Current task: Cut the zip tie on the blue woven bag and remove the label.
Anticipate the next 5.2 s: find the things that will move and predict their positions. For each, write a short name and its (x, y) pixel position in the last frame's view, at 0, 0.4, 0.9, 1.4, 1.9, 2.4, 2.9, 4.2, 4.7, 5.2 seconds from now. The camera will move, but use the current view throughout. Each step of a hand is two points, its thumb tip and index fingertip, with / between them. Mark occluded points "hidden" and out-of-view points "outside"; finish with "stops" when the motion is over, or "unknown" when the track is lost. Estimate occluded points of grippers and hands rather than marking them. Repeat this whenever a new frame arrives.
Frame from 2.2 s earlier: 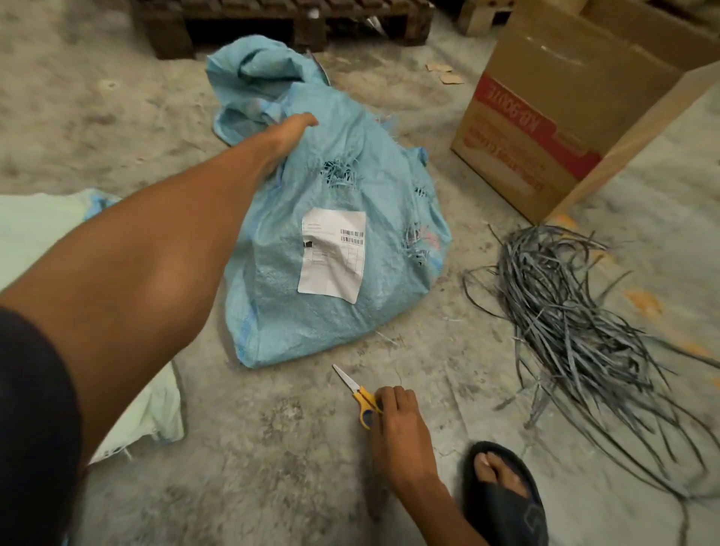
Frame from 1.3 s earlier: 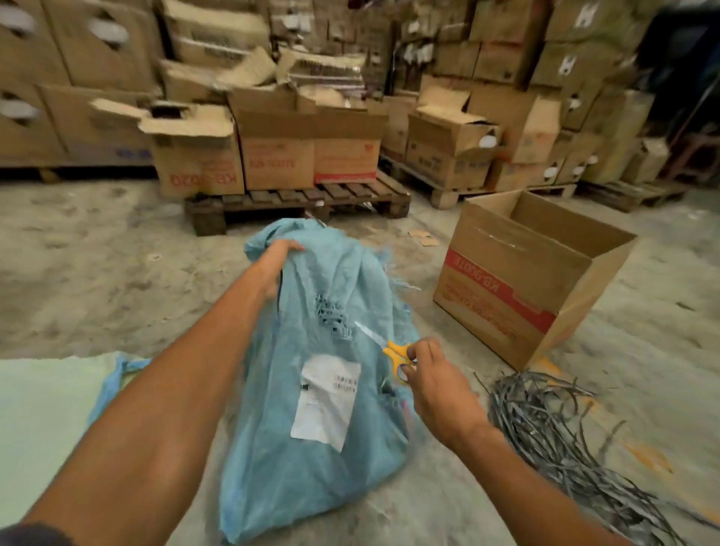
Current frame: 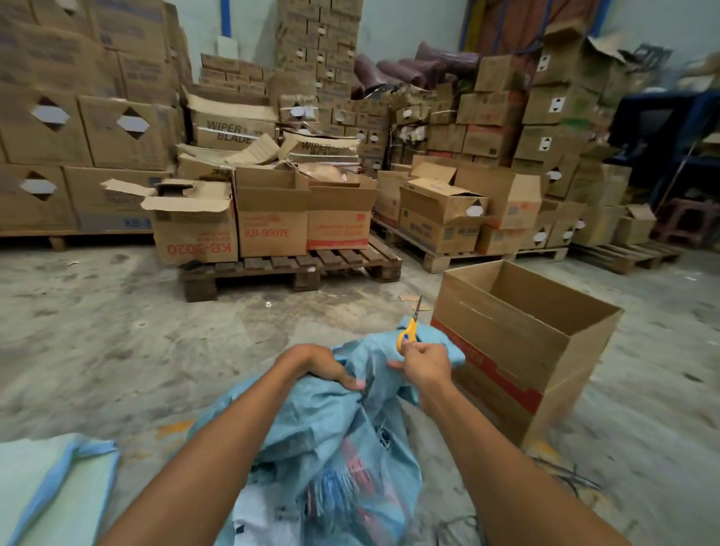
blue woven bag: (343, 445) (269, 366) (215, 368) (205, 395) (210, 396) (213, 394) (213, 393) (261, 442) (274, 446) (266, 464)
yellow-handled scissors: (411, 329) (322, 273) (211, 276) (196, 331) (203, 331) (216, 328) (219, 326) outside outside outside
left hand: (369, 391)/(344, 388) (240, 285)/(256, 288) (216, 263)/(209, 280) (206, 265)/(210, 278) (203, 257)/(211, 268) (209, 257)/(216, 270) (216, 262)/(228, 277) (219, 300)/(223, 320) (256, 313)/(249, 331) (288, 315)/(279, 332)
right hand: (403, 339)/(399, 351) (316, 291)/(313, 309) (202, 298)/(230, 321) (190, 358)/(246, 364) (194, 354)/(242, 369) (216, 353)/(259, 347) (219, 357)/(258, 345) outside outside (327, 498)/(338, 501)

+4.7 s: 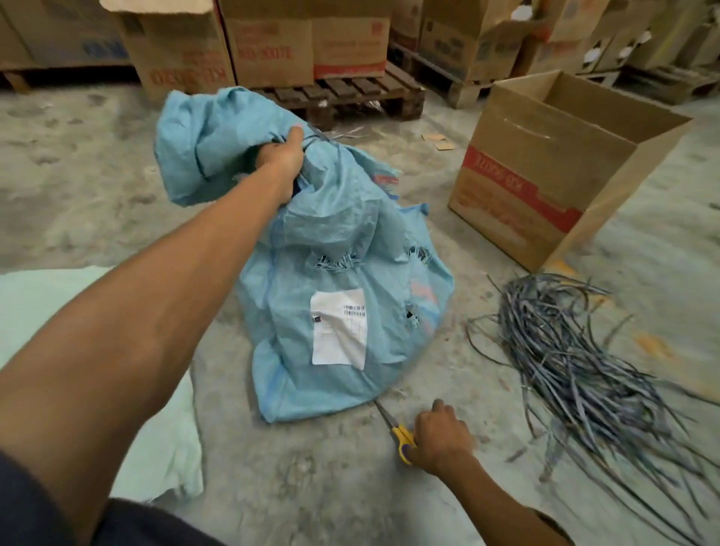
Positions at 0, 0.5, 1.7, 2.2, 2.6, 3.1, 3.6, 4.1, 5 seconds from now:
blue woven bag: (328, 259) (332, 266) (342, 249) (350, 261) (355, 267) (354, 242) (340, 191) (337, 270) (324, 281)
gray zip tie: (332, 136) (332, 136) (402, 77) (486, 275) (443, 411) hidden hidden hidden hidden
left hand: (296, 120)/(286, 149) (340, 113)/(326, 139) (336, 84)/(324, 117) (386, 124)/(363, 136) (390, 143)/(375, 149) (364, 103)/(357, 101) (317, 69)/(302, 67) (294, 232)/(279, 149) (272, 258)/(270, 246)
right hand: (401, 444)/(421, 420) (396, 284)/(407, 286) (420, 93)/(424, 96) (483, 275)/(485, 280) (444, 409)/(442, 397) (456, 172)/(445, 181) (366, 98)/(365, 110) (367, 226)/(374, 233) (348, 256)/(333, 234)

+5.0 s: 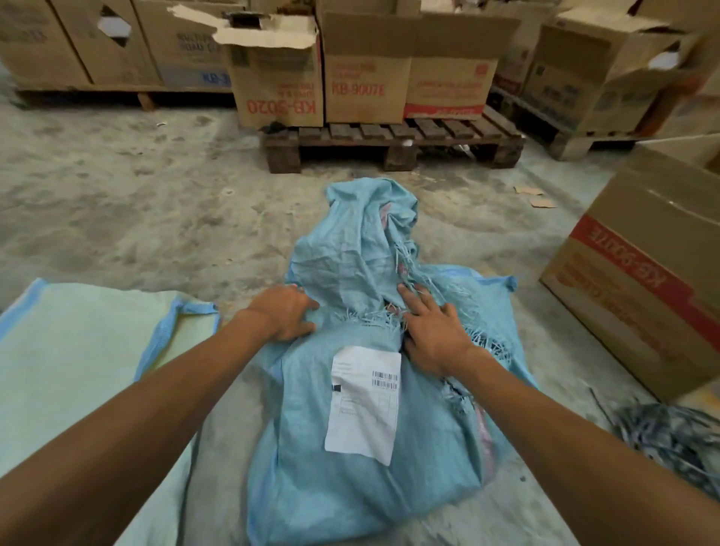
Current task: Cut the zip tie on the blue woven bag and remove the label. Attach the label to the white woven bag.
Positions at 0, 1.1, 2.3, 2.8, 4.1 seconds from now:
blue woven bag: (371, 360) (376, 362) (379, 322) stops
white paper shipping label: (364, 403) (365, 396) (412, 336) (280, 252) (67, 359)
left hand: (315, 322)/(317, 304) (371, 330)/(390, 318) (372, 341)/(387, 337) (242, 286)/(195, 235) outside
right hand: (407, 337)/(393, 304) (410, 350)/(405, 347) (458, 294)/(474, 279) (326, 226)/(329, 182) (14, 391)/(33, 332)

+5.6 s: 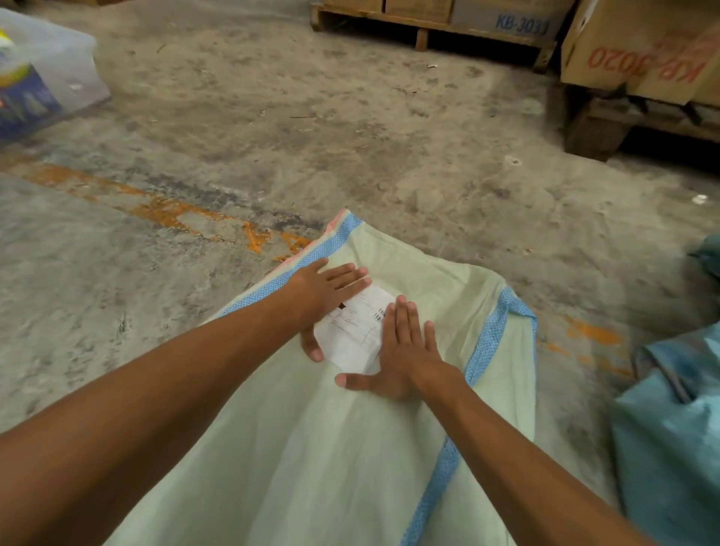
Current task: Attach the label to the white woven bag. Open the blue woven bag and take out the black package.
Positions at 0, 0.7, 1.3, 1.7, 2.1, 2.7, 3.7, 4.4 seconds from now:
blue woven bag: (678, 428) (678, 428) (678, 428) (678, 428) (678, 428) (678, 428) (688, 436) outside
white paper shipping label: (356, 326) (363, 325) (371, 327) (368, 324) (364, 329) (364, 322) stops
left hand: (316, 361)/(367, 272) (362, 367)/(363, 289) (353, 380)/(365, 275) (354, 374)/(369, 277) (342, 381)/(364, 280) (423, 354)/(424, 291) outside unknown
right hand: (336, 377)/(396, 301) (390, 317)/(398, 286) (411, 309)/(415, 310) (348, 354)/(361, 314) (362, 374)/(370, 326) (563, 384)/(537, 323) outside unknown

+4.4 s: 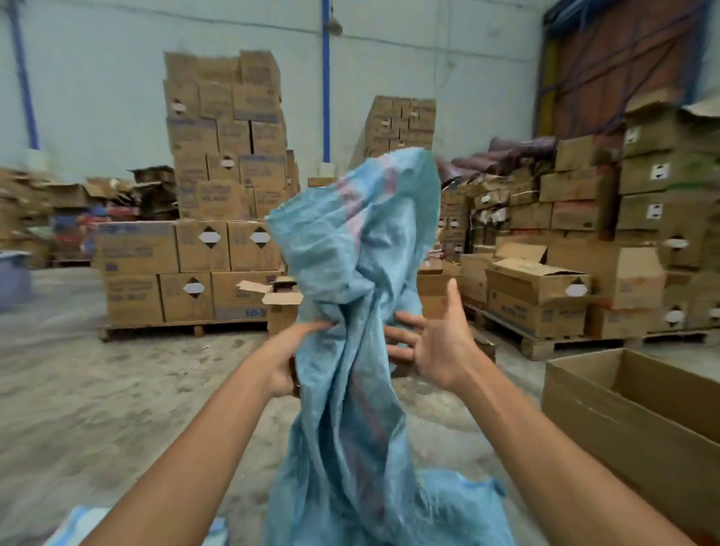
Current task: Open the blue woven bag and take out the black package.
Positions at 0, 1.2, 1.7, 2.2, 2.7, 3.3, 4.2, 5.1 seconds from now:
blue woven bag: (360, 383) hidden hidden (382, 529) (391, 501) (393, 531) (406, 514) outside

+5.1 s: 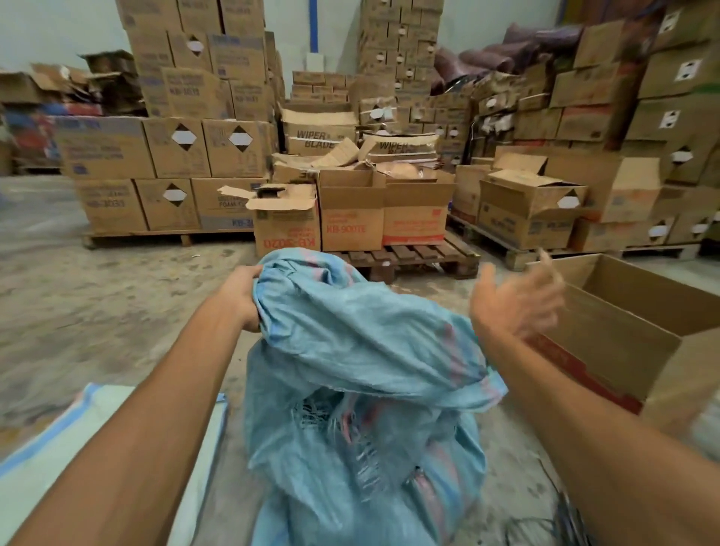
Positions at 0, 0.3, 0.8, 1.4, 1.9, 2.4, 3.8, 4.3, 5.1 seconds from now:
blue woven bag: (366, 405) (350, 420) (356, 415) (358, 428) (362, 430) (348, 428) (355, 461) (350, 446) (360, 424)
left hand: (275, 270)/(293, 283) (287, 268)/(297, 294) (306, 283)/(290, 307) (250, 326)/(256, 347) (279, 327)/(295, 334) (239, 345)/(253, 355) (334, 319)/(328, 345) (274, 384)/(205, 384) (240, 336)/(242, 338)
right hand: (486, 269)/(537, 257) (381, 385)/(378, 342) (395, 295)/(379, 298) (449, 323)/(452, 333) (407, 388)/(410, 397) (426, 363)/(405, 369) (382, 411)/(385, 379) (429, 339)/(421, 348) (442, 349)/(432, 345)

